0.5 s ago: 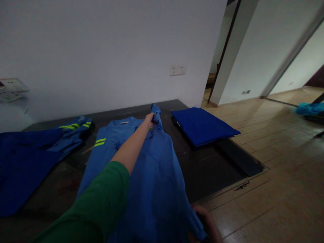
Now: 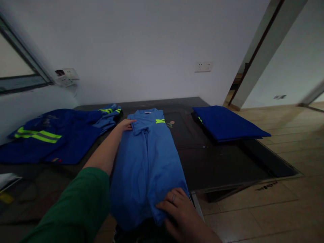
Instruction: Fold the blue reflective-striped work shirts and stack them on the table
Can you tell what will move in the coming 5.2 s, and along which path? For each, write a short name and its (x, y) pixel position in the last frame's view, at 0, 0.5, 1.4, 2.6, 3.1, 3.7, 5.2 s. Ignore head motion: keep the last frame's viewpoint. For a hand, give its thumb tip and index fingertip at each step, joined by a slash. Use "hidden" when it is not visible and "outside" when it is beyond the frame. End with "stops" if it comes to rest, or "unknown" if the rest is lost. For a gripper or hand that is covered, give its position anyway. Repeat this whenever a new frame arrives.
light blue reflective-striped work shirt: (149, 159) (147, 157) (145, 156) (147, 150) (146, 150) (145, 148) (148, 145)
left hand: (138, 119)/(137, 119) (130, 122)/(132, 118) (140, 133)/(144, 130) (140, 134)/(144, 133) (143, 136)/(144, 135) (145, 134)/(146, 133) (147, 135)/(150, 132)
right hand: (169, 219)/(155, 209) (181, 222)/(167, 216) (166, 212)/(156, 218) (150, 128)/(147, 132) (147, 131)/(144, 130) (145, 131)/(145, 130) (155, 118)/(159, 115)

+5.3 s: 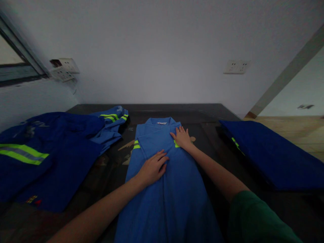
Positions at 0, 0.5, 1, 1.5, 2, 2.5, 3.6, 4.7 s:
light blue reflective-striped work shirt: (165, 177) (164, 177) (164, 178) (164, 179) (164, 178) (164, 177) (165, 178) (171, 227)
left hand: (165, 165)/(169, 160) (157, 157)/(164, 155) (161, 160)/(164, 160) (161, 162)/(163, 163) (163, 166)/(172, 158) (166, 165)/(170, 156) (168, 173)/(172, 156) outside
right hand: (171, 134)/(176, 129) (166, 155)/(165, 155) (166, 155)/(166, 156) (163, 156)/(163, 155) (171, 139)/(172, 133) (170, 136)/(171, 130) (168, 130)/(170, 124) outside

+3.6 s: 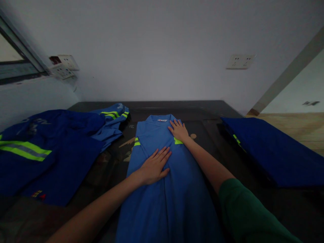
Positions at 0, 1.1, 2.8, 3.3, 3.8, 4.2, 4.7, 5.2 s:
light blue reflective-striped work shirt: (165, 174) (170, 203) outside (165, 169) (164, 171) (165, 172) stops
left hand: (168, 170)/(172, 153) outside unknown
right hand: (168, 127)/(171, 121) outside outside/(276, 149) (182, 123)/(179, 126) (178, 133)/(179, 128) (181, 132)/(182, 124) (170, 141)/(171, 132) (173, 147)/(178, 137)

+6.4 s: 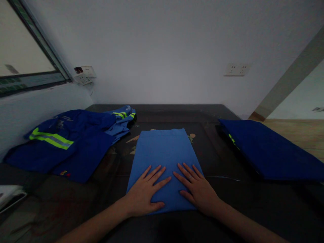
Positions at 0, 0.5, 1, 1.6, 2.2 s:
right hand: (181, 191)/(173, 173) (173, 151)/(171, 142) (176, 138)/(180, 132) (206, 155)/(205, 145) (211, 186)/(205, 172)

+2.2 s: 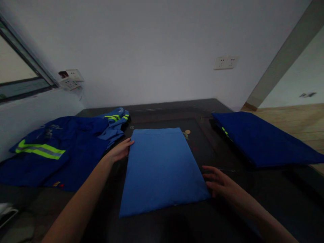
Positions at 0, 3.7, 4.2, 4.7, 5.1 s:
light blue reflective-striped work shirt: (161, 167) (277, 144) stops
dark blue reflective-striped work shirt: (57, 150) (57, 150) (51, 155) (51, 183) (97, 189)
right hand: (206, 180)/(200, 167) (203, 185)/(195, 182) (197, 181)/(190, 178) (141, 159)/(141, 132) (172, 136)/(172, 134)

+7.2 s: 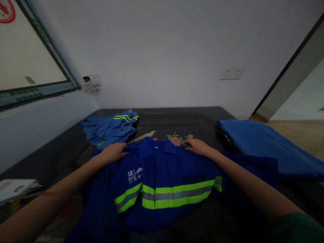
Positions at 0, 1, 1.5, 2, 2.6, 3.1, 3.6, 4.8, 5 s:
dark blue reflective-striped work shirt: (162, 186) hidden (154, 117) (159, 112) (167, 162) (165, 167) (162, 164) stops
light blue reflective-striped work shirt: (111, 128) (111, 128) (111, 128) (111, 128) (111, 128) (111, 128) (109, 123) (78, 132) (77, 133)
left hand: (129, 153)/(127, 150) (78, 66)/(87, 77) unknown

